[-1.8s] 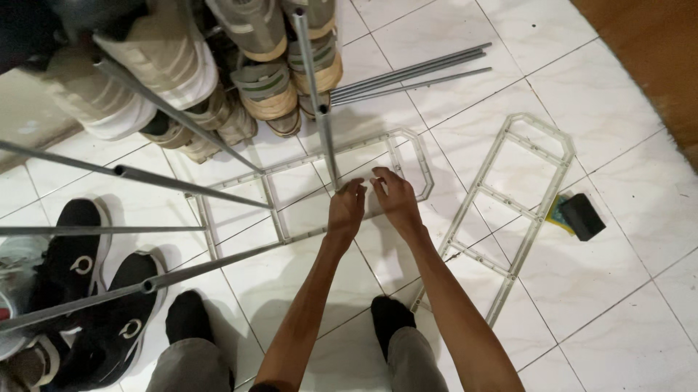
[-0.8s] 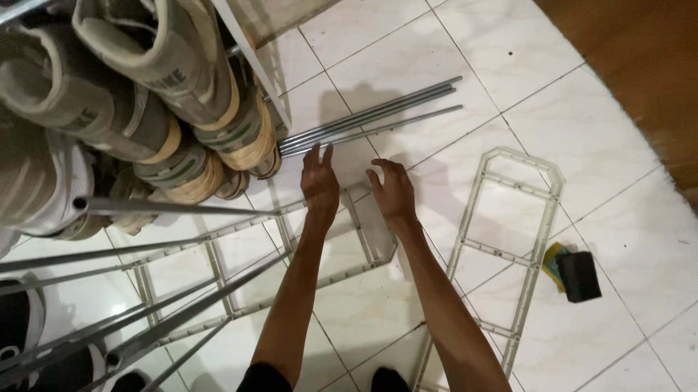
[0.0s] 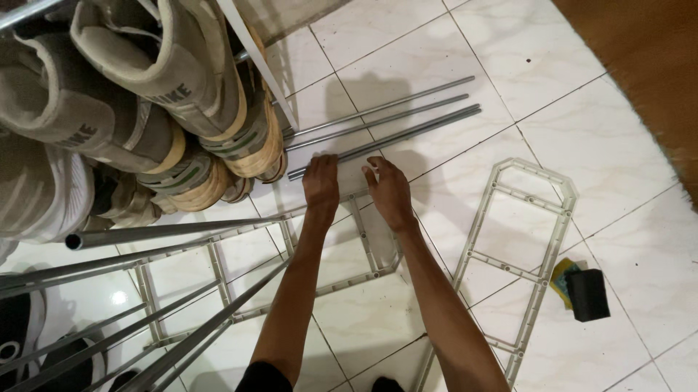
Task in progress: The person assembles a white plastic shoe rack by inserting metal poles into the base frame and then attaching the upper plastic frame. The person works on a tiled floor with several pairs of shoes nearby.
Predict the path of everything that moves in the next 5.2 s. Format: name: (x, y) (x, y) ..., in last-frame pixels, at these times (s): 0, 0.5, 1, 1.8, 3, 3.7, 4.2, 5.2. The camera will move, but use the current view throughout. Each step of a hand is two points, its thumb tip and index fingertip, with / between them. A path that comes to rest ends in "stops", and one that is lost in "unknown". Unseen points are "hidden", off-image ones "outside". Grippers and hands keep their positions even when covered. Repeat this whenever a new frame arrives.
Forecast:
gray metal pole: (387, 143) (390, 147) (409, 141) (420, 169) (309, 285) (299, 341) (290, 358) outside
left hand: (332, 170)/(336, 157) (343, 182)/(343, 172) (343, 188)/(348, 171) (341, 252)/(342, 242) (303, 304)/(304, 296) (304, 307)/(303, 294) (304, 310)/(304, 299) (351, 242)/(344, 228)
right hand: (364, 167)/(369, 160) (366, 173)/(369, 167) (371, 171)/(374, 167) (348, 240)/(349, 239) (307, 306)/(310, 297) (300, 313)/(304, 304) (304, 314)/(307, 304) (376, 247)/(378, 238)

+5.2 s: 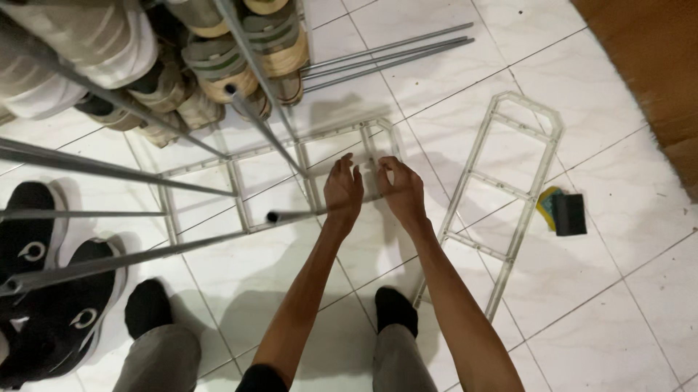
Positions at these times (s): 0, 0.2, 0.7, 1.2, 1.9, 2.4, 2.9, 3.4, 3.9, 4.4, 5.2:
gray metal pole: (387, 65) (387, 65) (387, 65) (394, 73) (430, 31) (421, 27) (445, 21) (433, 17) (437, 17) (438, 16) (396, 40)
left hand: (357, 168)/(350, 156) (357, 146)/(350, 133) (346, 101)/(342, 87) (332, 104)/(333, 91) (367, 113)/(368, 110) (367, 117)/(368, 108) (365, 112)/(369, 105) (364, 112)/(367, 106) (363, 114)/(367, 107) (364, 113)/(369, 107) (361, 119)/(361, 112)
right hand: (381, 169)/(383, 162) (384, 145)/(388, 136) (378, 108)/(384, 96) (372, 104)/(377, 96) (376, 110)/(376, 107) (372, 111)/(373, 111) (373, 109)/(375, 104) (370, 108)/(372, 106) (371, 110)/(371, 108) (371, 112)/(371, 110) (364, 117)/(364, 113)

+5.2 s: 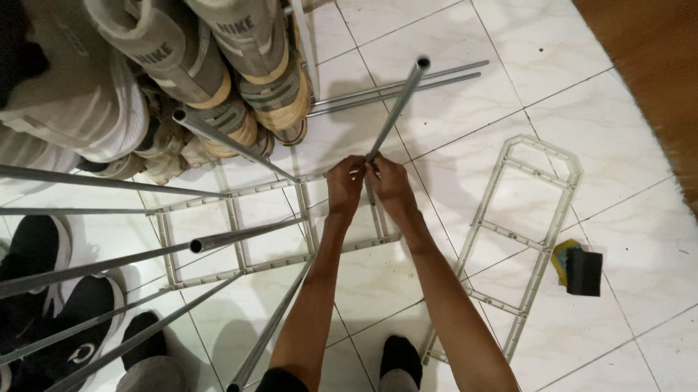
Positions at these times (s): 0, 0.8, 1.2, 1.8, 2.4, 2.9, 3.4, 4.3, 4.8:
gray metal pole: (395, 95) (395, 95) (395, 95) (400, 90) (459, 90) (504, 101) (496, 116) (416, 148) (399, 171)
left hand: (364, 166)/(365, 159) (356, 161)/(360, 156) (357, 137)/(357, 127) (341, 124)/(343, 102) (375, 132)/(381, 124) (356, 153)/(357, 149) (379, 200)/(379, 191) (376, 205)/(377, 197) (374, 205)/(375, 198)
right hand: (367, 166)/(367, 162) (370, 166)/(367, 159) (384, 145)/(385, 132) (383, 122)/(390, 101) (387, 122)/(383, 130) (421, 142)/(420, 144) (400, 179)/(402, 179) (381, 202)/(383, 197) (376, 204)/(378, 201)

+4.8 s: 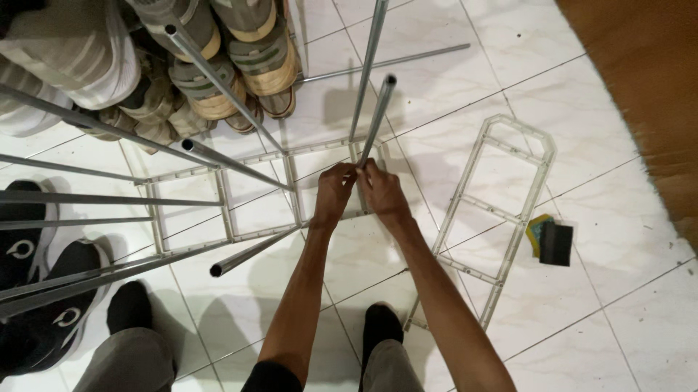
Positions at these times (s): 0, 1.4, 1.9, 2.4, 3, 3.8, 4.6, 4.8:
gray metal pole: (385, 62) (385, 62) (385, 62) (409, 59) (481, 24) (482, 82) (431, 133) (422, 154)
left hand: (357, 173)/(358, 166) (327, 90)/(328, 82) (325, 81)/(325, 54) (343, 82)/(347, 79) (357, 88)/(354, 81) (354, 185)/(351, 175) (354, 211)/(358, 204) (355, 207)/(360, 201)
right hand: (357, 169)/(360, 167) (377, 87)/(378, 84) (366, 83)/(374, 63) (364, 86)/(373, 72) (390, 83)/(391, 87) (397, 158)/(399, 160) (374, 195)/(378, 191) (374, 199)/(375, 191)

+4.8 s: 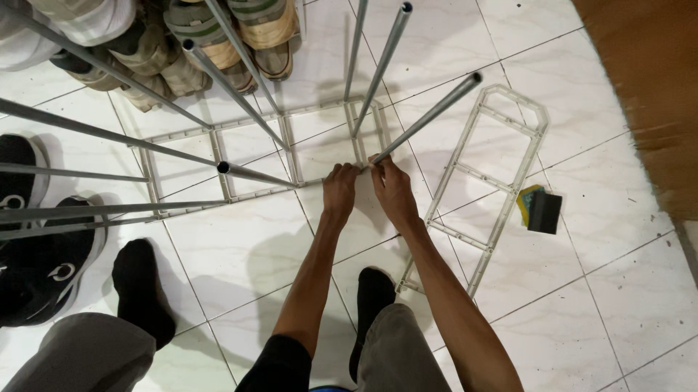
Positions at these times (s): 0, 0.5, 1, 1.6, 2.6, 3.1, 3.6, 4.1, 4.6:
gray metal pole: (423, 121) (406, 106) (402, 130) (405, 131) (390, 146) stops
white plastic ladder-shaped rack frame: (480, 187) (480, 187) (480, 187) (480, 187) (482, 182) (482, 161) (467, 153) (482, 170) (511, 194)
left hand: (352, 178)/(357, 172) (368, 168)/(367, 160) (368, 169)/(367, 164) (369, 169)/(368, 164) (402, 184)/(402, 177) (427, 191)/(426, 179) (446, 198)/(446, 176) (457, 223)/(447, 203) (458, 256)/(444, 223)
right hand: (373, 167)/(374, 159) (370, 162)/(374, 158) (369, 166)/(372, 158) (369, 167)/(373, 156) (431, 194)/(448, 194) (440, 166)/(449, 163) (453, 160)/(460, 156) (474, 183)/(477, 173) (511, 247)/(548, 203)

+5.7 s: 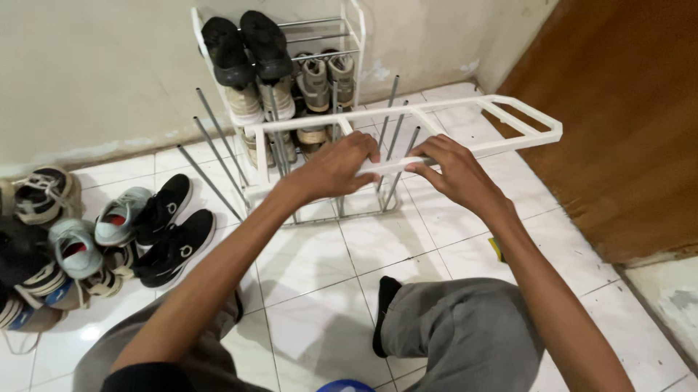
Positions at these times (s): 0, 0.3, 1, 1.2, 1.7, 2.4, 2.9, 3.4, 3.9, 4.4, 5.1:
white plastic ladder-shaped rack frame: (401, 136) (365, 119) (315, 98) (318, 101) (315, 104) (311, 106) stops
left hand: (379, 182)/(374, 161) (334, 165)/(328, 147) (285, 146)/(281, 130) (281, 151)/(281, 130) (277, 151)/(271, 131) (274, 150)/(269, 133) (272, 148)/(271, 130) (272, 147)/(271, 131) (273, 149)/(272, 134) (273, 151)/(271, 136) (188, 166)/(178, 149)
right hand: (409, 168)/(415, 154) (363, 157)/(371, 146) (316, 136)/(316, 127) (312, 139)/(312, 130) (314, 143)/(313, 133) (310, 144)/(310, 135) (310, 142)/(311, 132) (311, 142)/(311, 132) (311, 145)/(312, 133) (311, 145)/(313, 134) (210, 163)/(197, 138)

